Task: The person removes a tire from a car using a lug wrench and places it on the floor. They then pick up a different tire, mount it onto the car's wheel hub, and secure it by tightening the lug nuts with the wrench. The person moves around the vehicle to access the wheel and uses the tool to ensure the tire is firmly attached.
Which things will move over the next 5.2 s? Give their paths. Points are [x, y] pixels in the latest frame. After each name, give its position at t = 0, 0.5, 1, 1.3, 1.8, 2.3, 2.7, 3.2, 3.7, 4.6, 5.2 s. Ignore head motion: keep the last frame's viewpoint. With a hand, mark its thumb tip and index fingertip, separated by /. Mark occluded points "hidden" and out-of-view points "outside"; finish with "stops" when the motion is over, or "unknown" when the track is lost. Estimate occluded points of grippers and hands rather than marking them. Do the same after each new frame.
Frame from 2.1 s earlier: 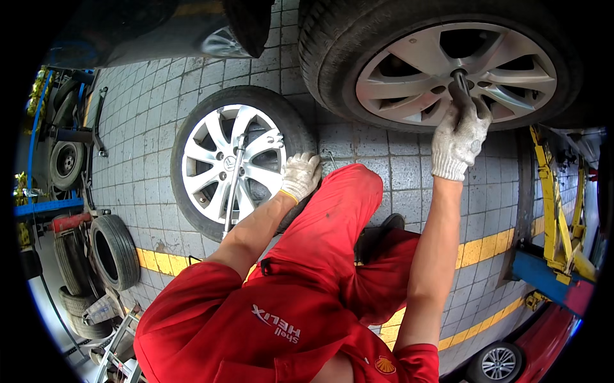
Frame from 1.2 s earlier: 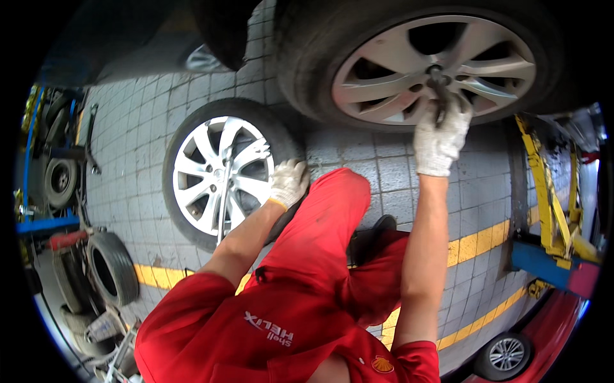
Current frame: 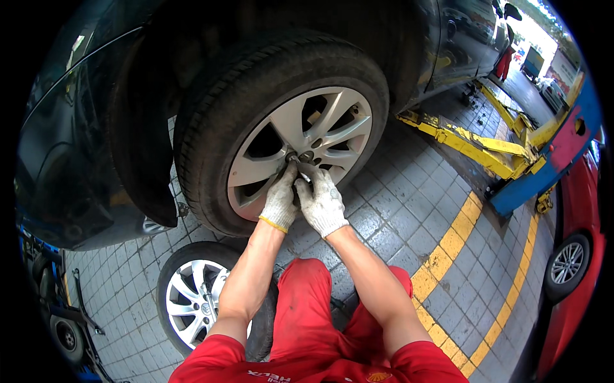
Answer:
car wheel with dusty silver alloy rim: [290, 137] [290, 137] [290, 137] [290, 137] [274, 136] [296, 175] [383, 288] [449, 302] [471, 314] [467, 316] [464, 318]
chrome lug socket: [293, 160] [311, 212] hidden hidden hidden hidden hidden [294, 302] stops
left hand: [289, 162]/[300, 161] [310, 209]/[303, 190] [298, 291]/[287, 289] [298, 298]/[287, 294] [290, 174]/[270, 159] [312, 216]/[308, 209] [421, 330]/[409, 320] [485, 287]/[467, 273] [504, 305]/[495, 292] [498, 325]/[485, 310] [494, 335]/[479, 321]
right hand: [302, 183]/[304, 165] [335, 185]/[345, 175] [361, 201]/[368, 195] [361, 199]/[365, 190] [298, 133]/[300, 119] [312, 209]/[317, 202] [406, 307]/[400, 300] [476, 312]/[467, 310] [523, 300]/[505, 307] [524, 309]/[509, 314] [523, 317]/[508, 323]

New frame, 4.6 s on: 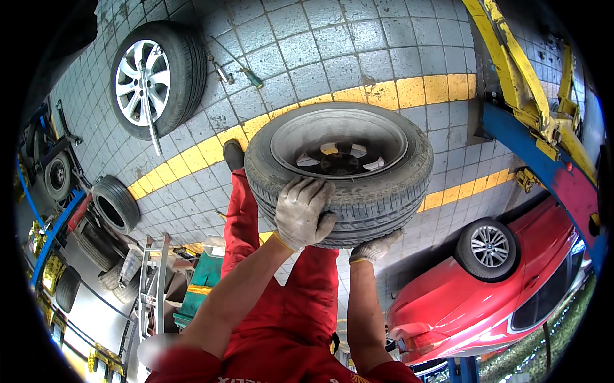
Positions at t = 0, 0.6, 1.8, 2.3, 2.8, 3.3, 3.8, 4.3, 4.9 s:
car wheel with dusty silver alloy rim: [338, 172] [335, 171] [341, 195] [342, 196] [341, 195] [323, 190] [304, 183] [282, 177] [257, 178]
left hand: [334, 215]/[330, 185] [323, 219]/[319, 190] [323, 282]/[329, 274] [320, 278]/[322, 273] [311, 281]/[312, 275] [281, 259]/[278, 244] [232, 209]/[239, 196] [192, 202]/[194, 184] [200, 223]/[202, 211]

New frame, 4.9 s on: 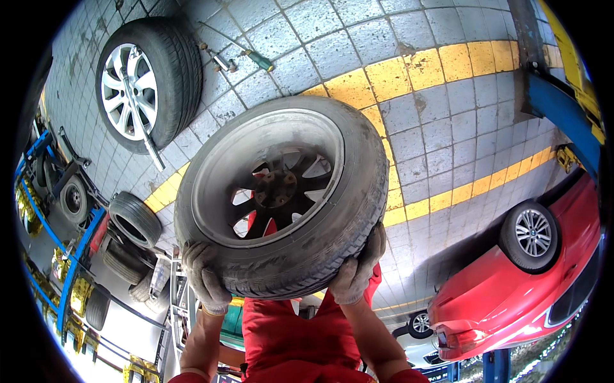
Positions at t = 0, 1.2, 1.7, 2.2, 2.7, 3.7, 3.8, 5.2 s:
car wheel with dusty silver alloy rim: [281, 194] [269, 201] [268, 198] [275, 196] [279, 194] [305, 185] [305, 183] [340, 66]
left hand: [211, 268]/[212, 248] [251, 283]/[240, 260] [252, 284]/[240, 260] [251, 286]/[239, 263] [247, 285]/[237, 263] [203, 242]/[208, 223] [201, 237]/[206, 217] [266, 89]/[257, 68]
right hand: [353, 257]/[379, 225] [359, 250]/[401, 217] [360, 248]/[394, 220] [382, 243]/[404, 213] [384, 244]/[400, 215] [374, 123]/[387, 99] [380, 109]/[390, 87] [504, 95]/[479, 100]

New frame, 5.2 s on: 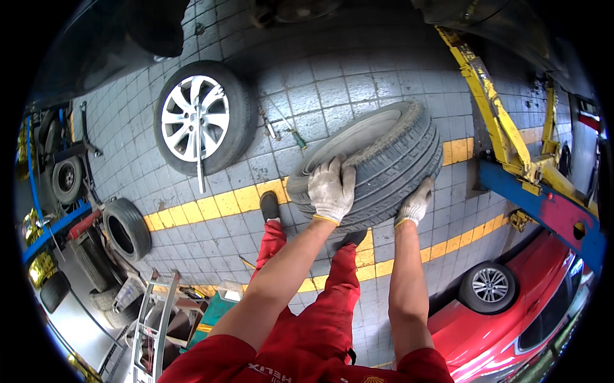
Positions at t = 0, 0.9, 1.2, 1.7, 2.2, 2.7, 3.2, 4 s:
car wheel with dusty silver alloy rim: [367, 165] [379, 158] [378, 158] [380, 158] [379, 156] [379, 159] [392, 144] [427, 139]
left hand: [350, 168]/[342, 158] [380, 134]/[375, 127] [381, 133]/[375, 126] [383, 131]/[376, 124] [387, 129]/[377, 124] [419, 136]/[411, 129] [476, 158]/[459, 151] [447, 173]/[444, 154]
right hand: [431, 179]/[425, 183] [441, 173]/[426, 183] [441, 172]/[428, 184] [443, 171]/[429, 181] [446, 170]/[430, 179] [440, 198]/[418, 200] [445, 199]/[434, 182] [472, 184]/[461, 186]

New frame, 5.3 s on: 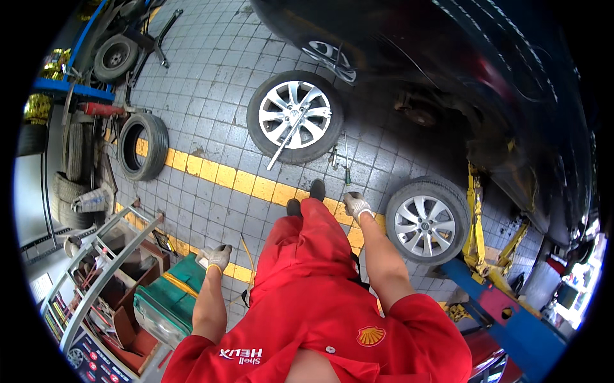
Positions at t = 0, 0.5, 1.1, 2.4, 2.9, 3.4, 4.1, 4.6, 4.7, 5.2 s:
long chrome lug wrench: [288, 139] [288, 139] [288, 139] [266, 141] [148, 167] [125, 92] [152, 4] outside outside outside
chrome lug socket: [334, 160] [334, 160] hidden [313, 181] [192, 98] [172, 37] outside outside outside outside
left hand: [230, 246]/[225, 248] [281, 196]/[283, 198] [291, 193]/[294, 196] [253, 177]/[248, 176] [141, 218]/[135, 209] [106, 142]/[103, 131] [126, 31]/[126, 27] outside outside outside
right hand: [345, 194]/[345, 198] [342, 175]/[347, 179] [341, 170]/[346, 166] [316, 174]/[316, 174] [193, 87]/[193, 94] [167, 40]/[173, 41] outside outside outside outside

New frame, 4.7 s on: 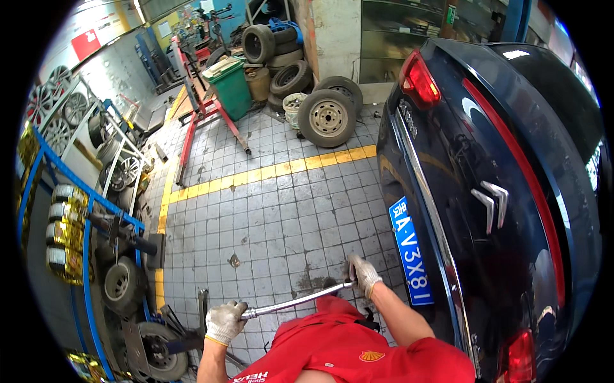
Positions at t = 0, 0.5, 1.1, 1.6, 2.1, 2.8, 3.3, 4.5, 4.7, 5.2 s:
long chrome lug wrench: [293, 302] [290, 180] [329, 94] [371, 72] [421, 81] [457, 110] [466, 122] [446, 140] [444, 145] [443, 157]
chrome lug socket: [351, 271] [334, 152] [371, 91] [407, 77] [440, 101] [450, 128] [454, 119] [438, 139] [437, 148] [435, 169]
left hand: [245, 318]/[244, 309] [250, 178]/[249, 172] [308, 73]/[308, 69] [356, 48]/[358, 46] [419, 53]/[421, 52] [469, 89]/[471, 91] [476, 104]/[480, 107] [454, 129]/[456, 134] [453, 132]/[455, 136] [452, 138]/[456, 142]
right hand: [349, 257]/[344, 267] [334, 141]/[332, 152] [368, 87]/[367, 92] [406, 73]/[401, 79] [439, 97]/[436, 101] [450, 127]/[447, 125] [458, 124]/[459, 127] [442, 108]/[442, 110] [439, 110]/[439, 112] [441, 116]/[442, 118]

